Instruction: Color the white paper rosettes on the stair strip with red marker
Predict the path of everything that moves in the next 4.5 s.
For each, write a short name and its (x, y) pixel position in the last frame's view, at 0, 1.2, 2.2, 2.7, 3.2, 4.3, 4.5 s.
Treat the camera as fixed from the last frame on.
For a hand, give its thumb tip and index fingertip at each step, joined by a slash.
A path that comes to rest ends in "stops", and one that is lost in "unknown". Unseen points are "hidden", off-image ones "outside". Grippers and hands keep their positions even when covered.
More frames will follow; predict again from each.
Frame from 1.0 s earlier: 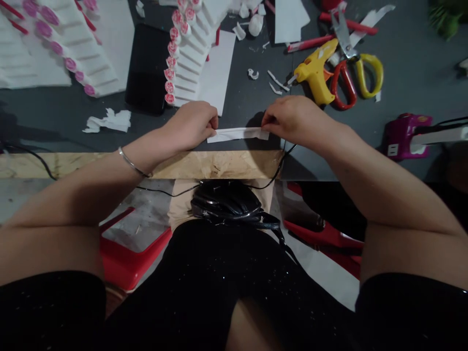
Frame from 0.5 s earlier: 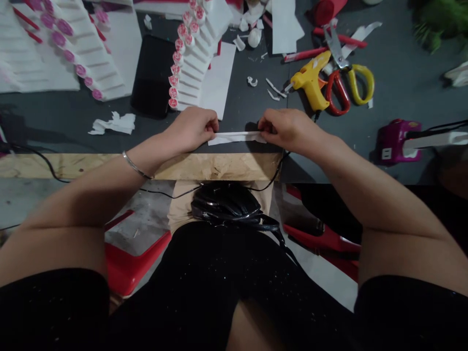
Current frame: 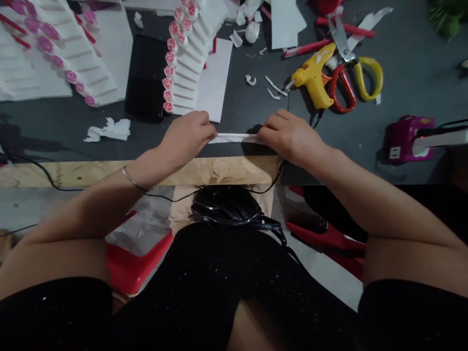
white paper strip: (237, 137) (237, 138) (237, 138) (237, 136) (248, 104) (265, 84) (254, 67)
left hand: (211, 134)/(213, 140) (207, 138)/(213, 139) (207, 141)/(211, 148) (208, 138)/(211, 141) (229, 134)/(225, 131) (258, 120)/(244, 119) (254, 108)/(239, 108)
right hand: (260, 136)/(256, 142) (254, 137)/(260, 136) (261, 144)/(254, 150) (258, 135)/(257, 134) (264, 69)/(271, 61) outside/(291, 25) (259, 40)/(249, 71)

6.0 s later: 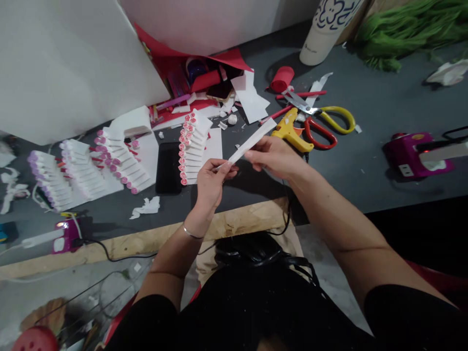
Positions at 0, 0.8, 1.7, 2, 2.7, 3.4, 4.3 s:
white paper strip: (247, 145) (253, 136) (255, 132) (255, 133) (250, 131) (243, 131) (240, 137)
left hand: (237, 162)/(225, 166) (241, 170)/(237, 163) (240, 174)/(240, 175) (241, 173)/(236, 175) (241, 174)/(241, 175) (238, 172)/(234, 176) (238, 173)/(234, 172)
right hand: (239, 154)/(243, 155) (233, 158)/(241, 162) (232, 165)/(239, 165) (231, 168)/(240, 167) stops

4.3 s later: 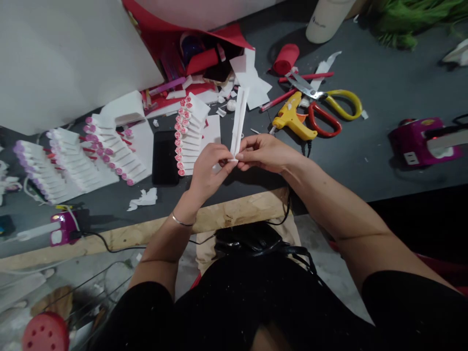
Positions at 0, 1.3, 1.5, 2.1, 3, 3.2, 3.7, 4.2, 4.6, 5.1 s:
white paper strip: (238, 123) (240, 124) (243, 125) (238, 125) (236, 120) (229, 125) (231, 124) (229, 130) stops
left hand: (237, 162)/(233, 161) (240, 165)/(227, 163) (239, 162)/(227, 160) (236, 171)/(236, 166) (236, 159)/(224, 156) (240, 158)/(228, 156) (236, 168)/(233, 155) (237, 171)/(233, 166) stops
right hand: (230, 160)/(237, 156) (231, 163)/(236, 162) (230, 164)/(236, 161) (234, 166)/(236, 163) (229, 160)/(233, 159) (226, 165)/(231, 164) (233, 158)/(235, 161) (233, 166)/(235, 168) (234, 158)/(233, 158) (231, 159)/(233, 159)

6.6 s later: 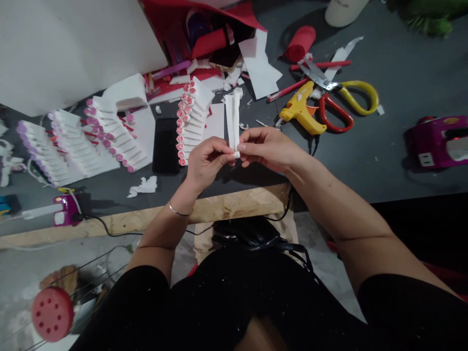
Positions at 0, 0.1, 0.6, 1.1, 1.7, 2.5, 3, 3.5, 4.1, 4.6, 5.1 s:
left hand: (239, 158)/(231, 158) (239, 156)/(230, 158) (240, 159)/(231, 159) (239, 152)/(224, 152) (210, 138)/(209, 130) (235, 153)/(232, 151) (236, 151)/(228, 154) (238, 155)/(231, 148) (237, 162)/(237, 147) (233, 156)/(236, 153) (236, 156)/(233, 154)
right hand: (232, 148)/(236, 150) (232, 148)/(236, 150) (231, 151)/(236, 154) (228, 160)/(233, 153) (228, 157)/(236, 153) (231, 143)/(235, 148) (230, 156)/(234, 152) (227, 160)/(235, 156) (230, 146)/(238, 150) (230, 153)/(235, 154) (230, 143)/(235, 151)

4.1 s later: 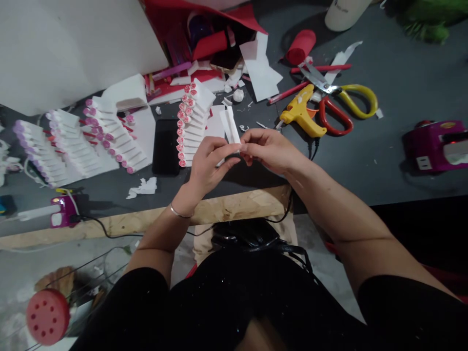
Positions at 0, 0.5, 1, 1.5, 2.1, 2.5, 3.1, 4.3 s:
white paper strip: (231, 129) (230, 131) (234, 135) (231, 138) (231, 134) (234, 136) (231, 141) (234, 140)
left hand: (238, 164)/(238, 149) (234, 158)/(237, 155) (237, 158)/(234, 156) (237, 156)/(228, 158) (236, 159)/(236, 148) (236, 156)/(234, 154) (238, 155)/(229, 155) (237, 154)/(232, 152)
right hand: (231, 148)/(239, 152) (232, 155)/(236, 156) (231, 145)/(237, 153) (227, 158)/(234, 157) (233, 150)/(235, 155) (233, 146)/(234, 150) (230, 157)/(231, 155) (237, 141)/(234, 151)

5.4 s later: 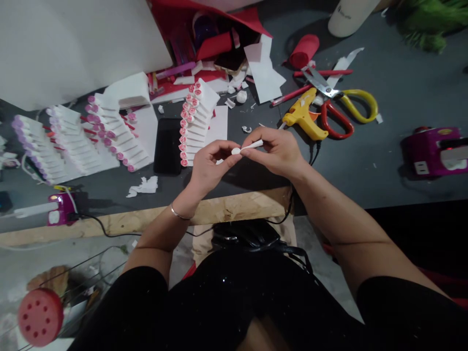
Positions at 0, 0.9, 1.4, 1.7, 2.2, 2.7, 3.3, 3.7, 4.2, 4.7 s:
left hand: (246, 158)/(238, 152) (247, 161)/(235, 161) (252, 164)/(236, 164) (253, 163)/(238, 161) (249, 159)/(241, 154) (249, 166)/(240, 155) stops

